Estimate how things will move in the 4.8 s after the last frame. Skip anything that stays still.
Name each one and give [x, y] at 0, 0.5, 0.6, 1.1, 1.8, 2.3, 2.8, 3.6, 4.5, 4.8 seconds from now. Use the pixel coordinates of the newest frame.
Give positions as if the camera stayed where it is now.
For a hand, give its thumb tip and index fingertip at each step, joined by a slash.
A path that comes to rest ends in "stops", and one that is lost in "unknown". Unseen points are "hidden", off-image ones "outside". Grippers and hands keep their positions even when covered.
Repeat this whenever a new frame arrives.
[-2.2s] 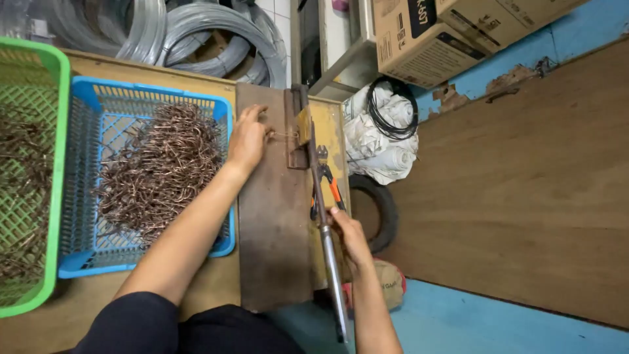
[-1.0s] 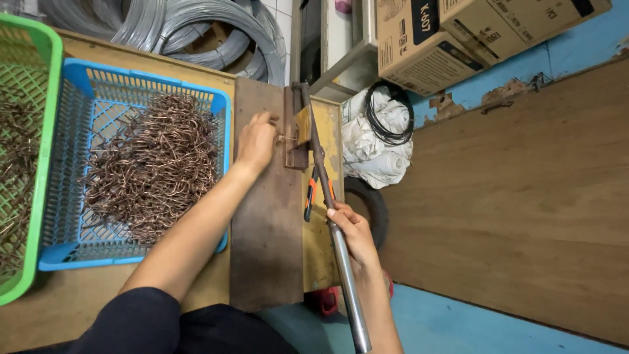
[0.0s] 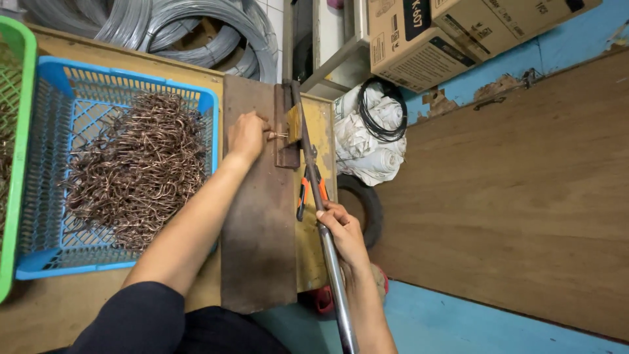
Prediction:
metal bending press lever: [321, 216] [308, 220] [307, 219] [309, 219] [303, 220] [301, 219] [295, 211] [292, 201] [297, 216] [316, 209]
left hand: [269, 136]/[269, 131] [285, 128]/[283, 118] [287, 136]/[284, 116] [281, 135]/[280, 130] [285, 133]/[285, 133] [284, 128]/[276, 100] [284, 128]/[285, 126] [284, 129]/[282, 123] [275, 128]/[284, 112] [282, 139]/[284, 136]
right hand: [321, 216]/[322, 226] [305, 222]/[306, 230] [305, 222]/[307, 231] [307, 219]/[308, 230] [300, 215]/[294, 227] [306, 186]/[291, 224] [294, 193]/[280, 228] [292, 184]/[278, 219] [290, 217]/[300, 220] [312, 210]/[319, 217]

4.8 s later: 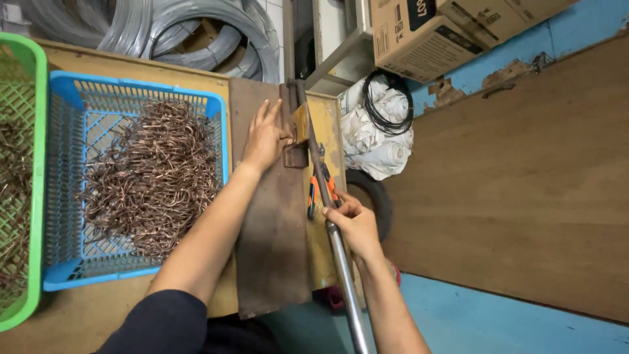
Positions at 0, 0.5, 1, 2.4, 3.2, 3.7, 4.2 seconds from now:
metal bending press lever: [329, 211] [325, 214] [303, 225] [287, 217] stops
short copper wire piece: [291, 141] [290, 166] [266, 237] [162, 209] hidden hidden hidden
left hand: [291, 144]/[293, 140] [280, 169]/[281, 165] [250, 241]/[255, 236] [144, 213]/[142, 206] outside outside outside
right hand: [325, 213]/[332, 219] [322, 218]/[329, 222] [300, 224]/[310, 230] [181, 213]/[183, 201] outside outside outside

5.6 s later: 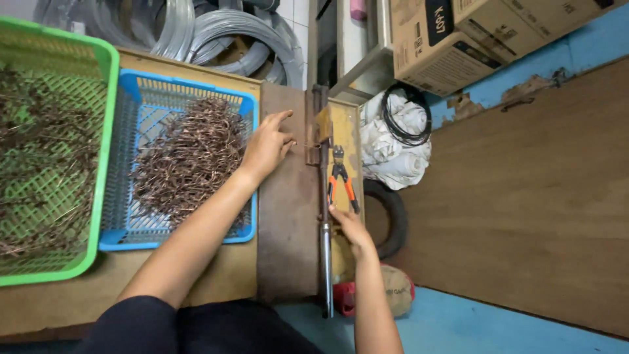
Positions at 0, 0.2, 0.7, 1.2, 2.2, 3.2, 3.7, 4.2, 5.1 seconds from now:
metal bending press lever: [325, 211] [326, 211] [350, 202] [346, 205] [329, 210] [327, 206] [327, 200] [328, 206] [350, 204]
short copper wire piece: [302, 144] [303, 137] [302, 137] [310, 141] [315, 138] hidden hidden hidden [318, 145]
left hand: [292, 144]/[293, 142] [295, 138]/[295, 136] [293, 135]/[290, 131] [304, 140]/[304, 137] [314, 138]/[312, 134] [315, 133]/[315, 135] [315, 131]/[315, 132] [316, 130]/[319, 129] [315, 146]/[317, 145]
right hand: [332, 208]/[331, 215] [328, 205]/[323, 220] [350, 201]/[350, 209] [344, 206]/[346, 214] [333, 194]/[312, 207] [329, 184]/[316, 217] [323, 177]/[316, 204] [328, 184]/[314, 217] [347, 200]/[354, 204]

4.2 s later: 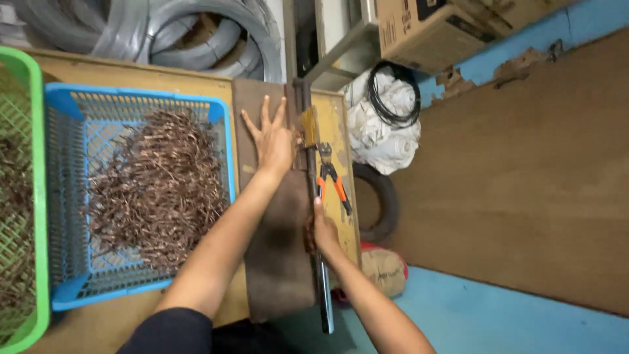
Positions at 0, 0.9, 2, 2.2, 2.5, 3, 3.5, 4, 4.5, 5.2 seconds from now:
metal bending press lever: [317, 220] [342, 225] [313, 234] stops
short copper wire piece: hidden [301, 154] [260, 259] [209, 269] [158, 264] [146, 241] hidden hidden hidden hidden
short copper wire piece: hidden hidden hidden hidden hidden hidden hidden hidden outside [63, 215]
left hand: [298, 138]/[301, 136] [298, 156]/[300, 154] [243, 267]/[248, 262] [184, 280]/[189, 275] [140, 268]/[144, 263] [139, 242]/[135, 234] outside outside outside [39, 238]/[33, 217]
right hand: [316, 200]/[303, 235] [339, 226]/[347, 228] [307, 236]/[321, 232] [248, 259]/[247, 243] [166, 274]/[164, 263] [158, 254]/[157, 240] outside outside outside [90, 208]/[94, 205]

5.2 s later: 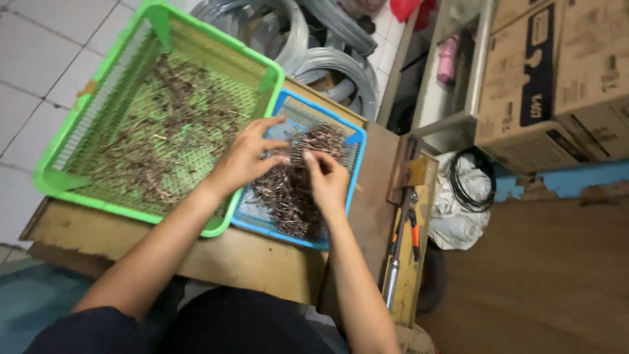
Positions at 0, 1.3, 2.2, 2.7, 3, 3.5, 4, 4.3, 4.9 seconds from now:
metal bending press lever: [396, 251] [402, 251] [434, 253] [430, 252] [437, 252] [422, 250] [414, 251] [415, 249] [403, 247]
short copper wire piece: [297, 154] [406, 192] [406, 178] [408, 178] [405, 179] [412, 181] [410, 180] [411, 180] hidden
left hand: [284, 161]/[291, 148] [396, 189]/[399, 187] [399, 176]/[401, 163] [402, 175]/[404, 174] [399, 179]/[397, 175] [410, 180]/[409, 177] [409, 181]/[411, 176] [410, 180]/[412, 176] [413, 174]/[416, 177]
right hand: [308, 157]/[307, 156] [415, 220]/[411, 230] [443, 246]/[435, 254] [437, 249]/[429, 250] [443, 248]/[434, 255] [428, 245]/[420, 253] [427, 242]/[400, 248] [430, 228]/[407, 252] [413, 229]/[390, 253]

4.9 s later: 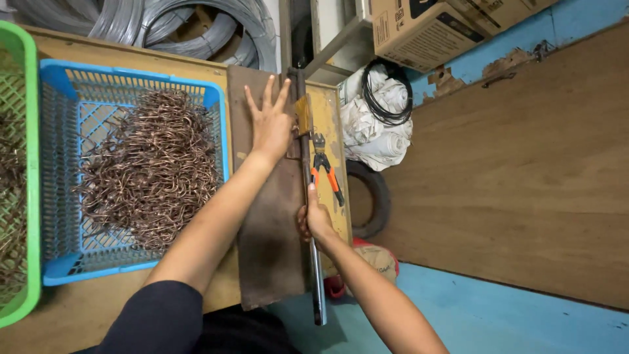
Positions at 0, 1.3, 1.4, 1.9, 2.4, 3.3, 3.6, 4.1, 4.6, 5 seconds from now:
metal bending press lever: [310, 209] [310, 203] [310, 203] [312, 211] [336, 205] [311, 215] [308, 216] [299, 179] stops
short copper wire piece: hidden hidden hidden hidden [294, 140] [279, 157] [276, 160] [213, 228] [154, 129] [163, 111]
left hand: [286, 124]/[292, 127] [291, 123]/[290, 118] [290, 123]/[292, 123] [293, 125]/[295, 125] [295, 136]/[295, 135] [265, 163]/[267, 159] [261, 169]/[263, 165] [199, 237]/[200, 232] [136, 136]/[134, 127] [149, 117]/[149, 109]
right hand: [312, 186]/[298, 221] [310, 185]/[299, 217] [311, 185]/[298, 217] [304, 211]/[317, 213] [325, 199]/[340, 205] [303, 216]/[316, 220] [299, 213]/[319, 205] [231, 238]/[232, 219] [173, 138]/[166, 126] [189, 128]/[179, 116]

